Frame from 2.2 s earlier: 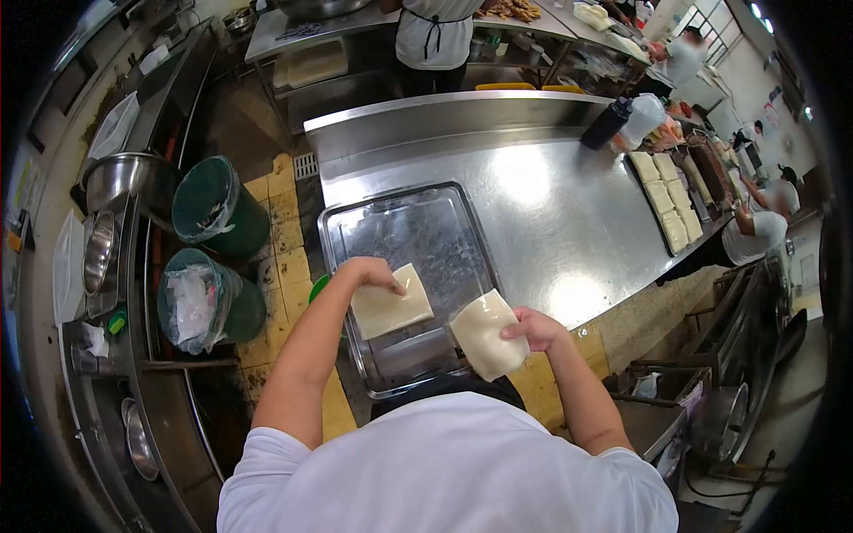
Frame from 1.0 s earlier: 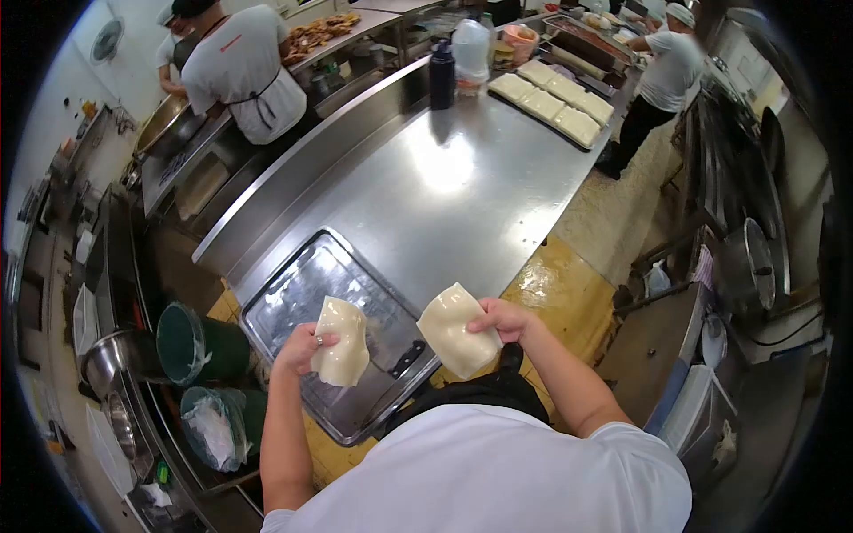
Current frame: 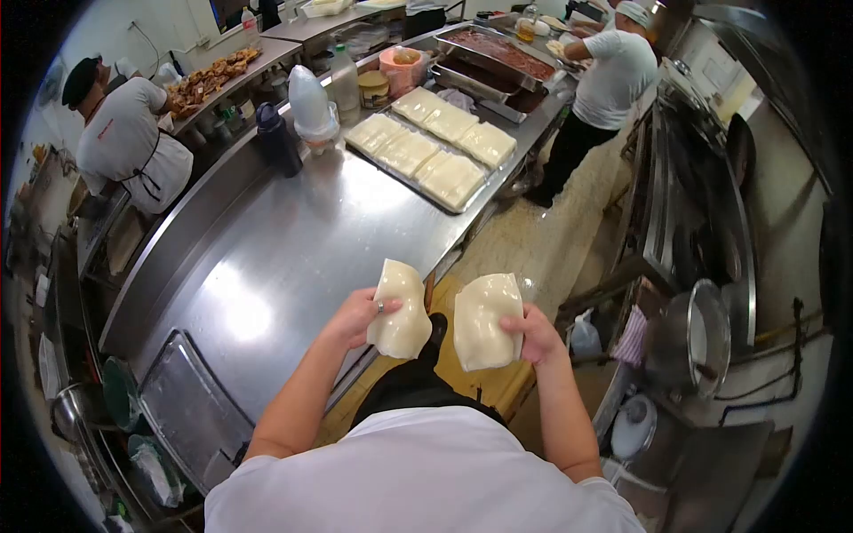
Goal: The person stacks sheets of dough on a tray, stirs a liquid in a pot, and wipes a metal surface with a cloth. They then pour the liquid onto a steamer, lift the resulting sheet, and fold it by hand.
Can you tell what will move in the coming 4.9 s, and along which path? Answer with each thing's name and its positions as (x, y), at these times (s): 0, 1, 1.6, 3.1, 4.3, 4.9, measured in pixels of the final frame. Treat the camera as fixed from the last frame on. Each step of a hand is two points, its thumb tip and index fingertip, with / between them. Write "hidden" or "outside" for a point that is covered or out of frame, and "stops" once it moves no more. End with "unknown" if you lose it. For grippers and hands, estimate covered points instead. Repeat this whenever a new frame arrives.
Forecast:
folded white dough sheet: (400, 310) (413, 184) (420, 189) (430, 124) (416, 115) (416, 112)
folded white dough sheet: (488, 321) (433, 120) (375, 127) stops
left hand: (400, 303)/(406, 296) (413, 152)/(410, 157) (415, 157)/(410, 165) (425, 96)/(424, 101) (414, 102)/(406, 109) (417, 108)/(407, 114)
right hand: (504, 322)/(490, 307) (437, 108)/(428, 114) (376, 115)/(370, 120) (438, 92)/(431, 101) (436, 95)/(437, 95) (434, 90)/(434, 87)

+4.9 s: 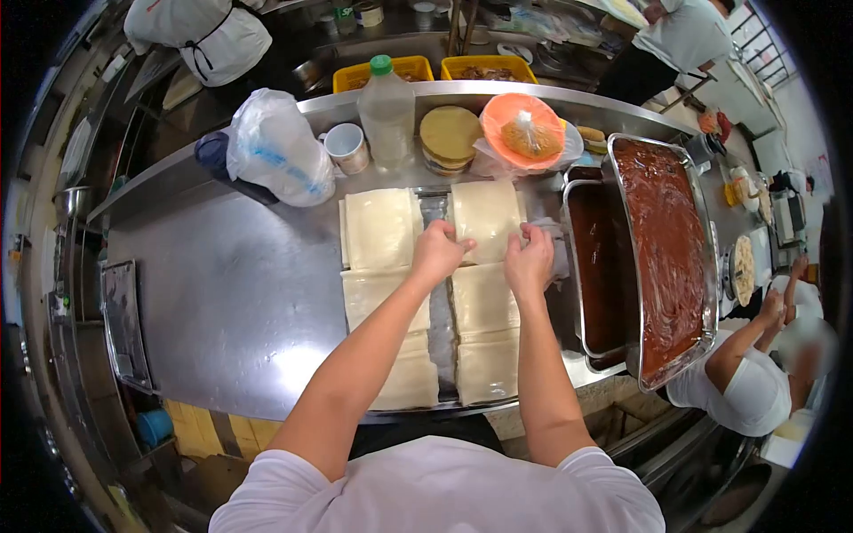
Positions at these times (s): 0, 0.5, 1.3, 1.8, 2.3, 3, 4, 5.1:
left hand: (467, 241)/(448, 234) (350, 238)/(342, 236) (363, 218)/(349, 233) (360, 215)/(354, 225) (361, 256)/(340, 249) (365, 371)/(353, 355) (215, 501)/(211, 496) (179, 515)/(182, 517)
right hand: (515, 237)/(526, 227) (406, 228)/(414, 223) (393, 211)/(400, 216) (395, 212)/(402, 206) (406, 247)/(420, 230) (403, 347)/(407, 331) (209, 500)/(205, 490) (163, 506)/(163, 505)

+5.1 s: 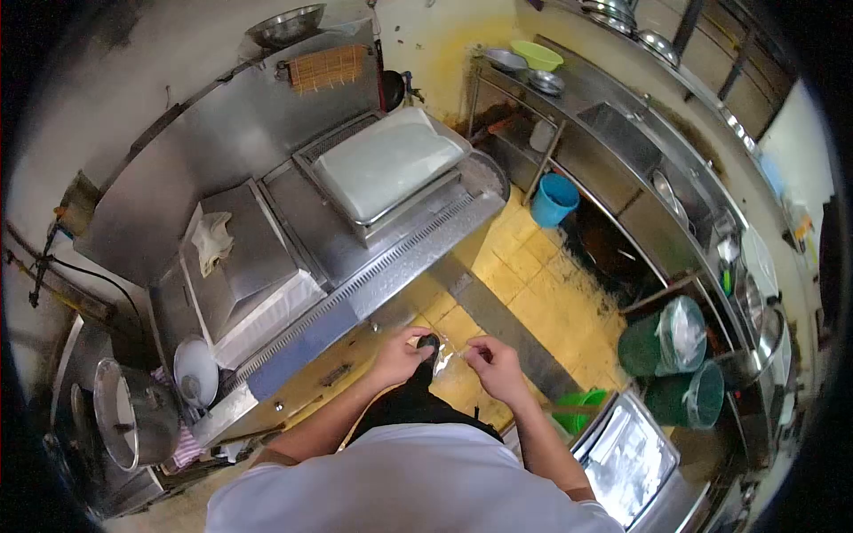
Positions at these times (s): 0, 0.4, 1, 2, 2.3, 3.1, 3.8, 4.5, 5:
long-handled metal ladle: hidden hidden hidden (126, 424) (126, 424) (126, 424) (123, 416) (119, 407) (115, 432)
left hand: (432, 350)/(428, 335) (412, 228)/(405, 240) (378, 193)/(356, 180) (378, 191)/(360, 187) (350, 252)/(351, 264) (290, 475)/(272, 488) (162, 452)/(146, 458) (133, 447)/(131, 446) (133, 448)/(127, 447)
right hand: (468, 355)/(470, 345) (452, 244)/(454, 237) (384, 177)/(378, 161) (385, 183)/(376, 177) (357, 217)/(358, 217) (275, 475)/(270, 473) (124, 435)/(110, 440) (114, 399)/(116, 396) (103, 421)/(105, 419)

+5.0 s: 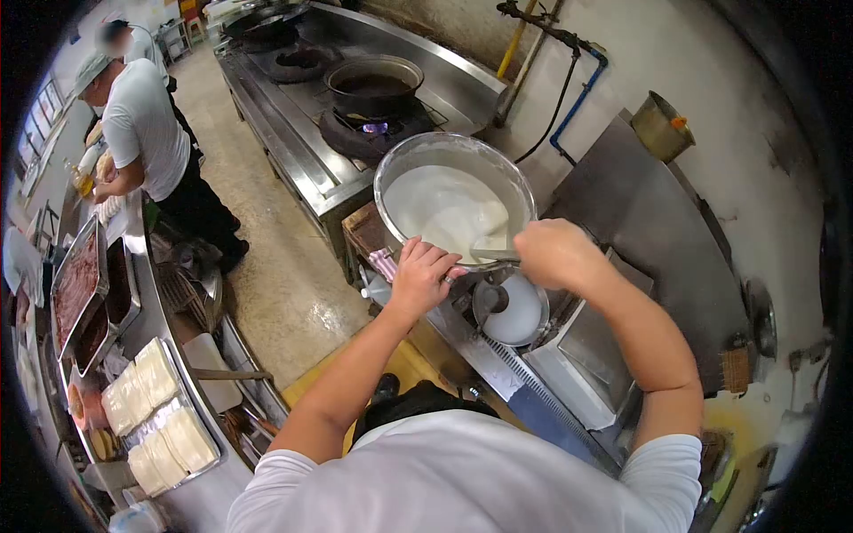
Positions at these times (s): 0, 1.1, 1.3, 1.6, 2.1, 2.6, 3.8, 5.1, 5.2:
long-handled metal ladle: (493, 253) (475, 250) (487, 229) (515, 247) (491, 228) (479, 253) (510, 240) (485, 250) (492, 250)
right hand: (536, 262)/(535, 261) (512, 273)/(518, 270) (519, 270)/(525, 266) (554, 252)/(567, 256) (523, 269)/(523, 266) (517, 271)/(516, 273) (551, 264)/(555, 266) (524, 270)/(538, 285) (531, 275)/(544, 292)

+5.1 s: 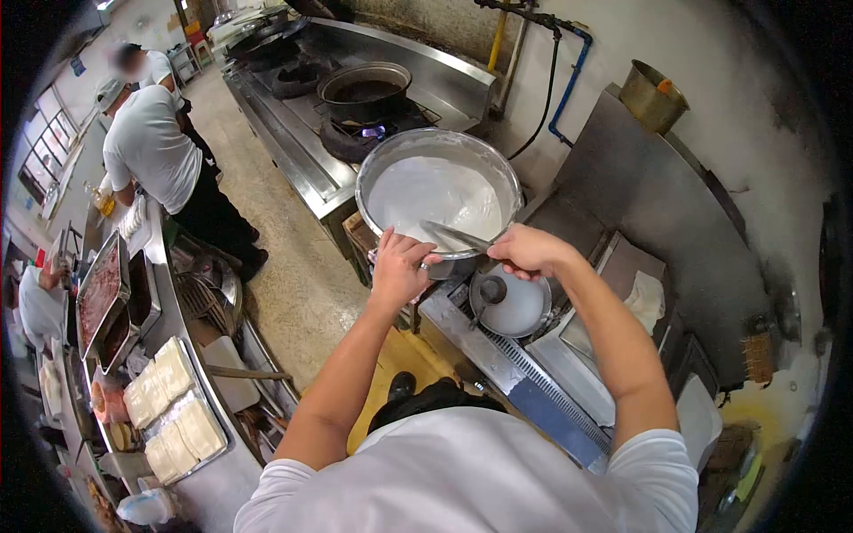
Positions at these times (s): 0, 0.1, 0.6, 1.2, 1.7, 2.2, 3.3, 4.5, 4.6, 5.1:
long-handled metal ladle: (457, 236) (461, 235) (478, 211) (471, 213) (493, 248) (451, 230) (466, 228) (477, 223) (481, 231) (426, 239)
left hand: (436, 258)/(433, 249) (436, 258)/(433, 248) (441, 257)/(436, 247) (436, 257)/(433, 247) (434, 257)/(430, 248) (431, 259)/(430, 248) (438, 257)/(433, 250) (441, 262)/(435, 242) (464, 282)/(458, 258) (563, 403)/(569, 390)
right hand: (492, 252)/(507, 266) (500, 256)/(513, 273) (535, 280)/(535, 280) (517, 260)/(519, 259) (536, 274)/(535, 260) (474, 260)/(476, 249) (495, 255)/(502, 272) (512, 275)/(520, 254) (526, 288)/(541, 256) (630, 379)/(637, 366)

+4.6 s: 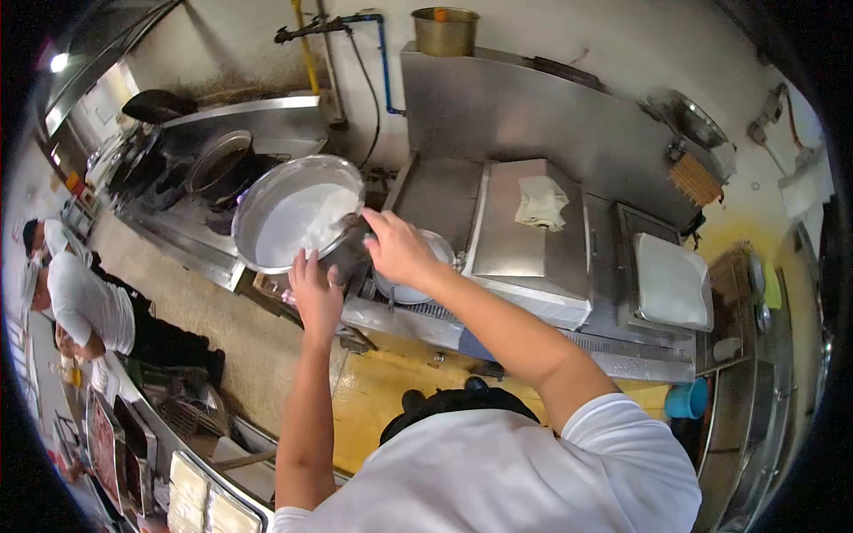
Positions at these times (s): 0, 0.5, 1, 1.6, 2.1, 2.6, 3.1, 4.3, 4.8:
long-handled metal ladle: (339, 224) (298, 253) stops
stainless steel steamer lid: (532, 227) (532, 227) (531, 228) (542, 210) (466, 202) (252, 495) outside outside outside
off-white cloth: (541, 203) (541, 203) (537, 203) (550, 191) (502, 202) (265, 527) outside stops
left hand: (332, 269)/(317, 252) (499, 325)/(496, 311) (513, 330)/(510, 322) (471, 362)/(468, 354) (402, 447)/(394, 437) outside outside outside outside
right hand: (370, 242)/(368, 210) (555, 270)/(559, 256) (541, 193)/(548, 194) (554, 189)/(561, 187) (516, 225)/(536, 219) (291, 526)/(291, 522) outside outside outside

